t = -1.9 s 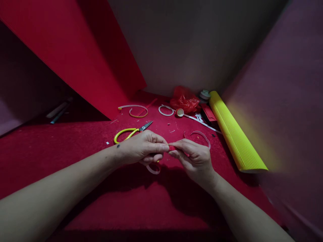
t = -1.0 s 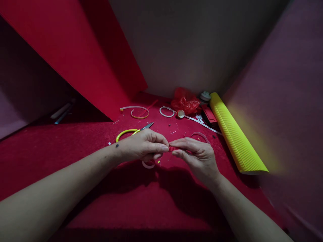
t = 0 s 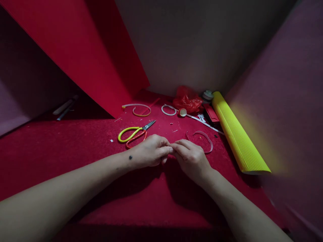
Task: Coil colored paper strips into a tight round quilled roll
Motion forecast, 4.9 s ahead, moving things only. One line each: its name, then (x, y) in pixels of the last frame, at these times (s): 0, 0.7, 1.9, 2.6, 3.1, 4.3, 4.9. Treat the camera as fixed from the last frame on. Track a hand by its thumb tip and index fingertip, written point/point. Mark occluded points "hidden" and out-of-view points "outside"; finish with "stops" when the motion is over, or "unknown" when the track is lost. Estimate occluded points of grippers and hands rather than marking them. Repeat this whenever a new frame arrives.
red quilled paper roll: (172, 152) (176, 147) (172, 151) (177, 145) (178, 143) (177, 147) (175, 149)
right hand: (172, 148)/(166, 148) (172, 150)/(172, 145) (171, 148)/(168, 149) (174, 149)/(175, 143) (174, 147)/(176, 141) (173, 151)/(173, 146) (172, 152)/(169, 148)

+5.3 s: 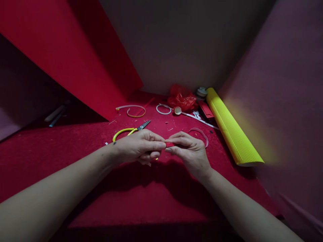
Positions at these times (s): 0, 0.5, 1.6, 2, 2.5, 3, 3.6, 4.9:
red quilled paper roll: (170, 145) (169, 148) (169, 144) (170, 144) (170, 140) (164, 136) (167, 149) (169, 152)
left hand: (168, 145)/(165, 153) (169, 148)/(164, 154) (166, 146)/(165, 150) (166, 146)/(165, 149) (168, 141)/(162, 150) (162, 134)/(162, 141) (169, 148)/(161, 157) (170, 153)/(164, 160)
right hand: (165, 149)/(165, 143) (164, 151)/(162, 148) (167, 148)/(165, 144) (167, 147)/(165, 144) (168, 145)/(167, 138) (170, 139)/(168, 131) (165, 151)/(163, 151) (164, 154)/(164, 159)

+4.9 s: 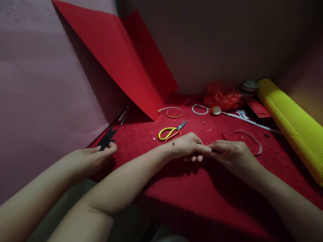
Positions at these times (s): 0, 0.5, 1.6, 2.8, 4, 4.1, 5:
red quilled paper roll: (211, 150) (213, 145) (215, 143) (214, 146) (216, 143) stops
left hand: (213, 151)/(205, 157) (213, 146)/(210, 150) (212, 144)/(209, 147) (213, 147)/(208, 150) (214, 143)/(214, 147) stops
right hand: (207, 151)/(206, 156) (211, 148)/(208, 146) (213, 146)/(211, 142) (209, 146)/(205, 147) (215, 146)/(212, 142) (214, 147)/(210, 142) (214, 147)/(209, 142)

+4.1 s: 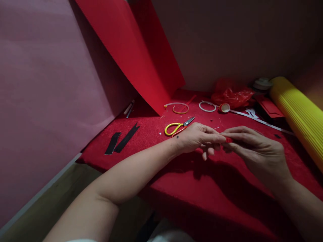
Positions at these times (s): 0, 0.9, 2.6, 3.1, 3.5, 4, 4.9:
red quilled paper roll: (228, 141) (227, 139) (219, 142) (218, 143) (217, 140) (214, 141) (213, 142)
long black notched strip: (127, 138) (127, 138) hidden (151, 137) (187, 129) (190, 130) (190, 133)
short black rectangular strip: (113, 143) (113, 143) hidden (135, 139) (168, 139) (173, 140) (174, 142)
right hand: (224, 143)/(221, 138) (225, 144)/(220, 138) (219, 145)/(214, 140) (218, 145)/(214, 142) (217, 143)/(212, 140) (214, 144)/(210, 141) (213, 144)/(209, 141)

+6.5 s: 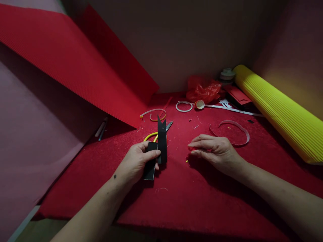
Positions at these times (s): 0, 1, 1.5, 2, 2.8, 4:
long black notched strip: (162, 141) (175, 151) (174, 155) (174, 155) (174, 155) (177, 148)
short black rectangular strip: (150, 161) (159, 160) (160, 156) (155, 156) (156, 158) (174, 156)
left hand: (163, 152)/(160, 150) (171, 161)/(167, 164) (169, 158)/(166, 164) (156, 152)/(163, 150) (162, 154)/(163, 147) (175, 160)/(169, 150)

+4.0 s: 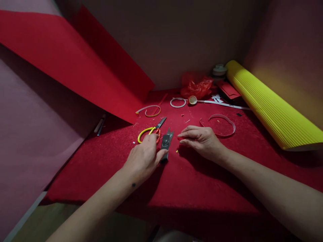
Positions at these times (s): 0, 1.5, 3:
long black notched strip: (168, 141) (141, 119) (140, 124)
short black rectangular strip: (165, 147) (138, 121) (138, 128)
smartphone: hidden (46, 193) (73, 175)
left hand: (166, 150)/(161, 142) (141, 129)/(142, 126) (74, 188)/(44, 183)

